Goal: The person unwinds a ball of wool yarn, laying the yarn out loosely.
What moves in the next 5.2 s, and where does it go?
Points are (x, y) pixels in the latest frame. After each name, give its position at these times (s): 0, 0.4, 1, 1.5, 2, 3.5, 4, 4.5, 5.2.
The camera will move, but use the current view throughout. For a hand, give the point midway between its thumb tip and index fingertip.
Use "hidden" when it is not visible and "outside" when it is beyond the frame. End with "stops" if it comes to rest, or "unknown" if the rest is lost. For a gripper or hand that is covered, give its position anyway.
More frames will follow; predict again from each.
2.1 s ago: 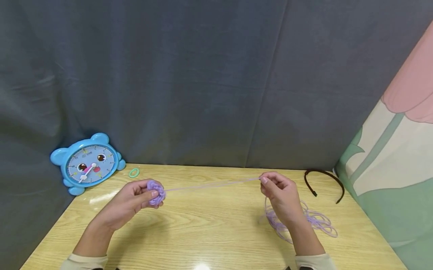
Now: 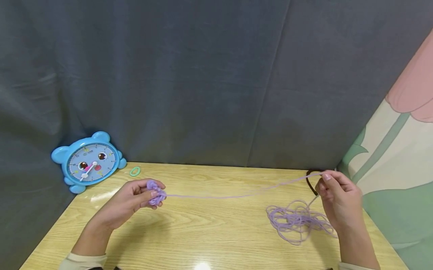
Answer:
right hand: (329, 176) (340, 176) (360, 176) (354, 177) (320, 175) (185, 217) (205, 212) (232, 201) (261, 188)

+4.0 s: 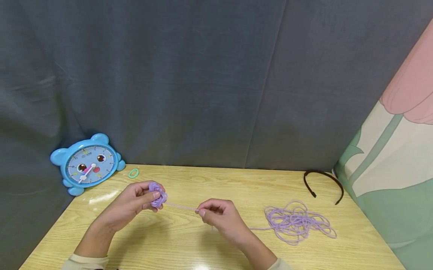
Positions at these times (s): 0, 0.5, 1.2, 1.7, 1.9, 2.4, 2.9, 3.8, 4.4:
purple wool yarn: (158, 195) (159, 196) (159, 196) (158, 196) (156, 196) (156, 196) (155, 196) (149, 190) (150, 190)
left hand: (167, 194) (167, 194) (167, 194) (167, 194) (166, 194) (165, 193) (165, 192) (157, 189) (156, 188)
right hand: (203, 213) (230, 202) (259, 188) (280, 179) (289, 178) (312, 173) (332, 171) (357, 173) (359, 174)

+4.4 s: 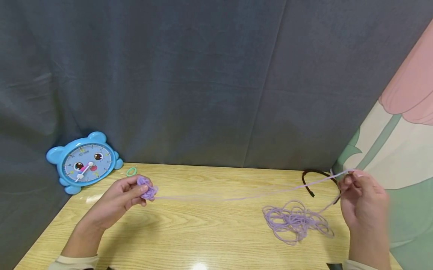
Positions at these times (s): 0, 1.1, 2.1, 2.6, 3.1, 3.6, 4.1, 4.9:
purple wool yarn: (147, 189) (156, 195) (158, 195) (159, 202) (159, 204) (160, 203) (160, 198) (155, 195)
left hand: (154, 187) (163, 193) (165, 194) (165, 198) (167, 199) (165, 198) (165, 194) (162, 193)
right hand: (357, 174) (246, 182) (182, 220) (210, 209) (231, 199) (250, 190) (265, 184) (277, 179)

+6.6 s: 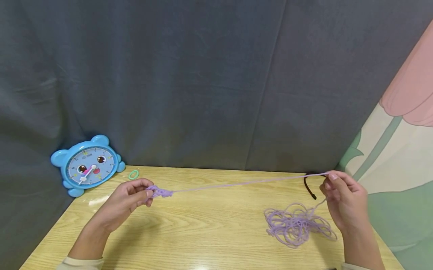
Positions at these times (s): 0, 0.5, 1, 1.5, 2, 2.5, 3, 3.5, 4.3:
purple wool yarn: (159, 192) (160, 190) (153, 184) (151, 187) (144, 187) (144, 183) (149, 188) (156, 192) (159, 194)
left hand: (158, 192) (156, 188) (150, 184) (148, 186) (154, 186) (150, 182) (157, 186) (163, 190) (166, 192)
right hand: (333, 177) (341, 180) (350, 180) (348, 180) (361, 180) (375, 182) (350, 180) (292, 176) (199, 191)

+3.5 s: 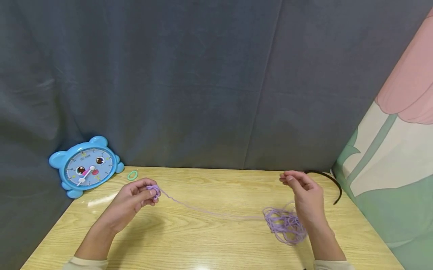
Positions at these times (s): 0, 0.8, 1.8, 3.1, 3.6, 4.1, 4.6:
purple wool yarn: (155, 192) (158, 194) (162, 198) (168, 191) (165, 189) (157, 187) (154, 185)
left hand: (162, 190) (165, 192) (168, 196) (161, 189) (158, 186) (153, 184) (150, 182)
right hand: (290, 175) (198, 191) (197, 201) (235, 192) (254, 183) (275, 177) (302, 177)

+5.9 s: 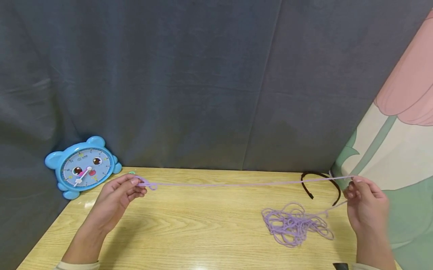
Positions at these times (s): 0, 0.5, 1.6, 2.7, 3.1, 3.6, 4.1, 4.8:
purple wool yarn: (147, 184) (149, 184) (158, 192) (160, 197) (163, 197) (167, 197) (180, 189) (193, 187)
left hand: (144, 181) (145, 181) (157, 187) (161, 191) (162, 194) (161, 194) (159, 192) (155, 192)
right hand: (357, 178) (367, 181) (270, 178) (179, 207) (200, 201) (227, 190) (250, 185) (269, 182)

